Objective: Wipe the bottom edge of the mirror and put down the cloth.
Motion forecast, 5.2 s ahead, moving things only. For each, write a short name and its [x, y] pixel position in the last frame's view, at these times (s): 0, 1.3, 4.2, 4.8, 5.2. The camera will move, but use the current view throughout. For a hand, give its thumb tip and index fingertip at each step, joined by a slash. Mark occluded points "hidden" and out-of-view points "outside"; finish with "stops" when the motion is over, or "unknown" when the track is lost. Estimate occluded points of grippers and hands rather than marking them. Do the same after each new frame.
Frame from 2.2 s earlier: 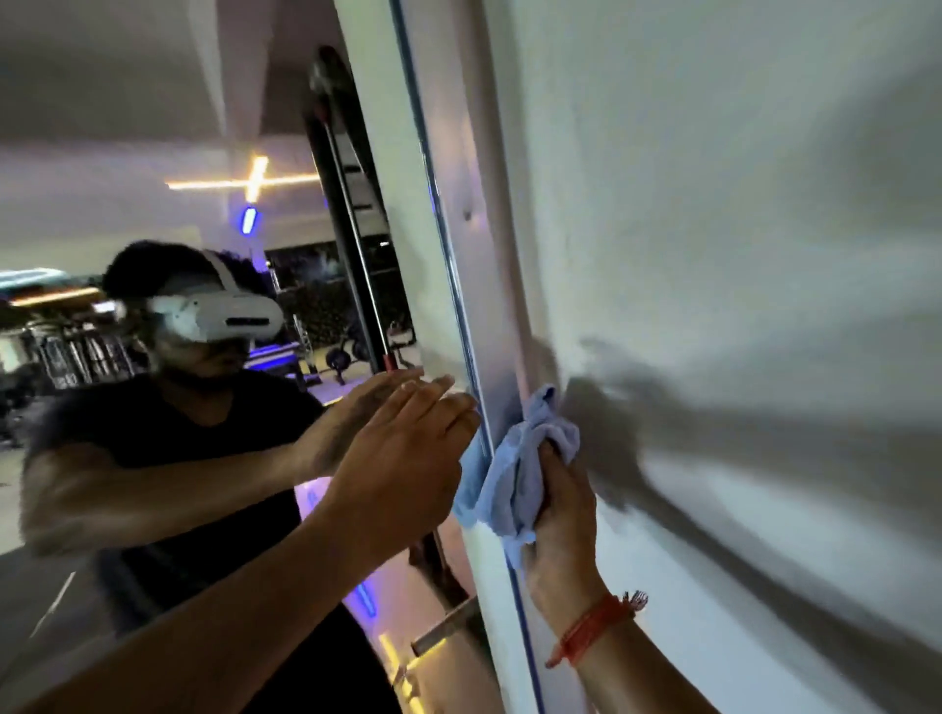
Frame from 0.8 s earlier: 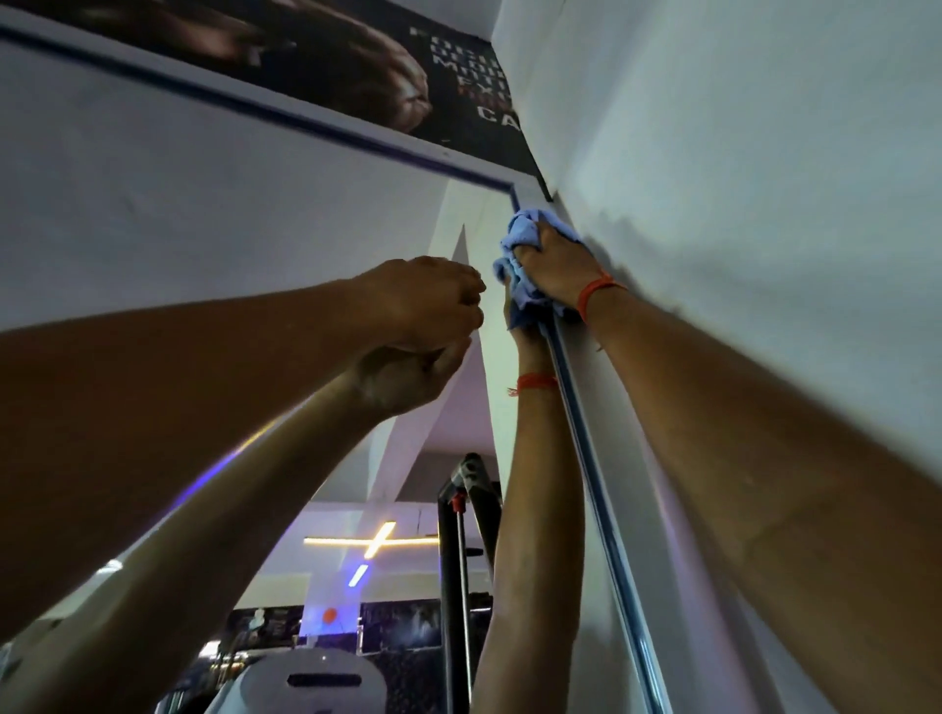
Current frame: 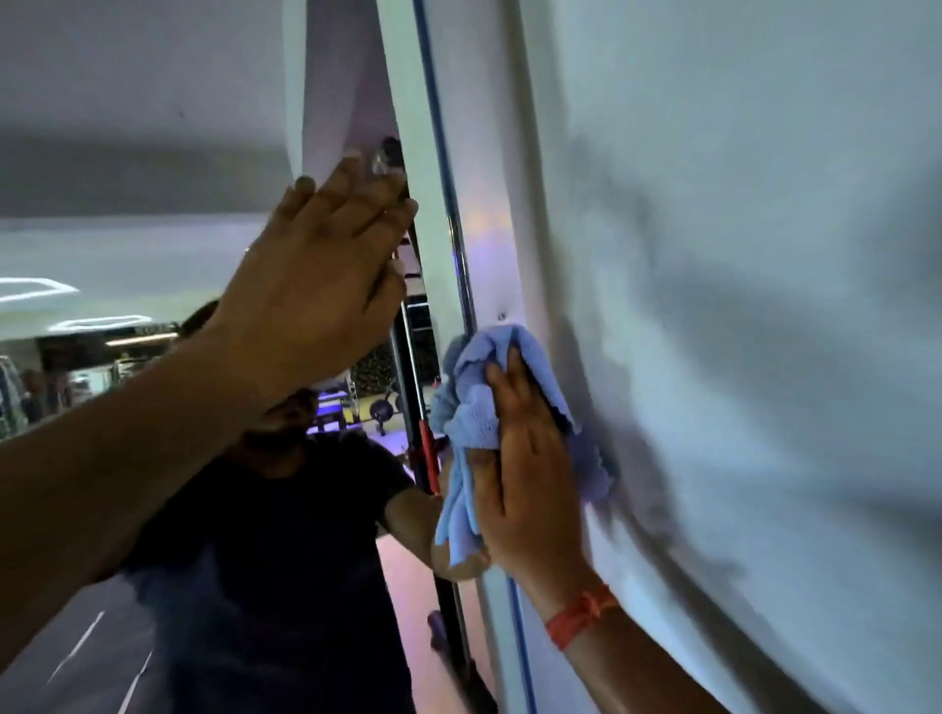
light blue cloth: [508, 405] outside outside hidden hidden
left hand: [396, 266]/[407, 210] outside unknown
right hand: [475, 430]/[493, 369] outside outside unknown

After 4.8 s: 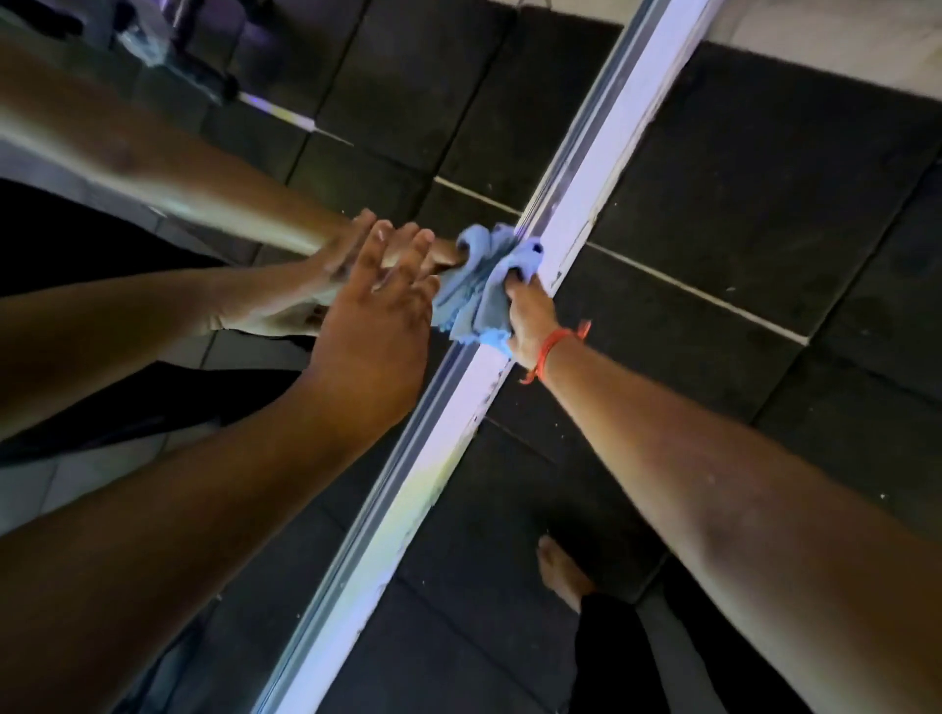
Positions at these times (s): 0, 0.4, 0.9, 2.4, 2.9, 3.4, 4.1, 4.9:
light blue cloth: [499, 294] [411, 467] [357, 566] hidden outside outside outside hidden
left hand: [442, 367]/[446, 273] [360, 480]/[369, 407] [239, 668]/[255, 593] unknown
right hand: [495, 275]/[494, 275] [417, 438]/[415, 436] [348, 548]/[353, 535] unknown

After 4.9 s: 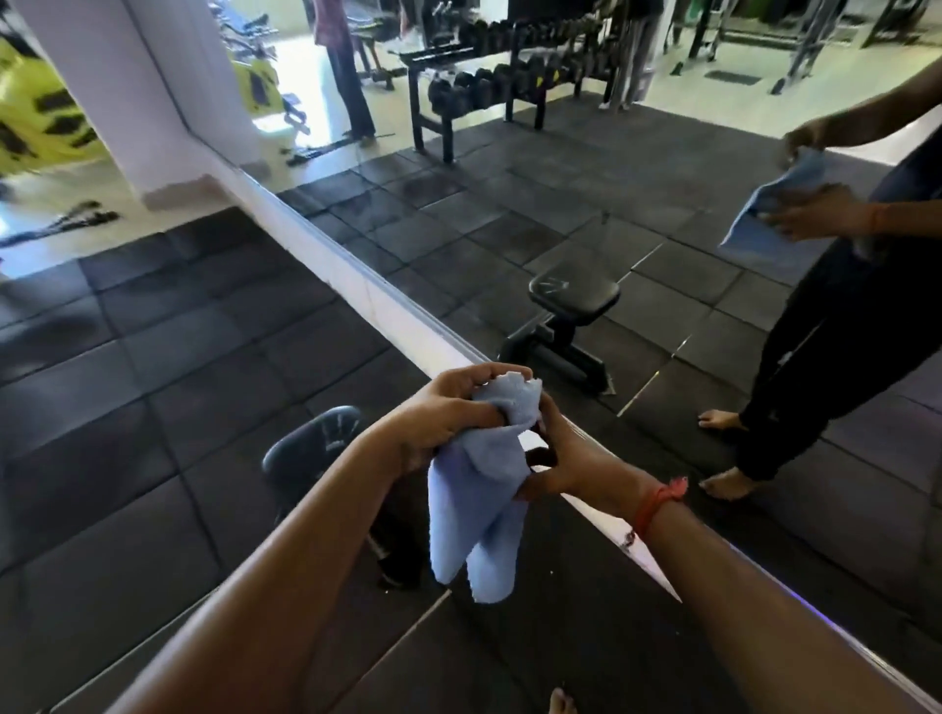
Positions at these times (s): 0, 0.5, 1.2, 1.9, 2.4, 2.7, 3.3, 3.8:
light blue cloth: [483, 474] [410, 400] [377, 425] [305, 432] [276, 434] [274, 423] [303, 385] [321, 392]
left hand: [508, 420]/[523, 378] [391, 320]/[389, 305] [300, 345]/[352, 352] [233, 457]/[225, 467] [190, 450]/[186, 438] [190, 438]/[181, 431] [279, 387]/[275, 383] [285, 368]/[308, 397]
right hand: [517, 497]/[514, 389] [460, 413]/[442, 410] [418, 429]/[391, 428] [360, 378]/[366, 388] [335, 380]/[339, 384] [344, 387]/[340, 381] [326, 379]/[326, 378] [321, 370]/[312, 379]

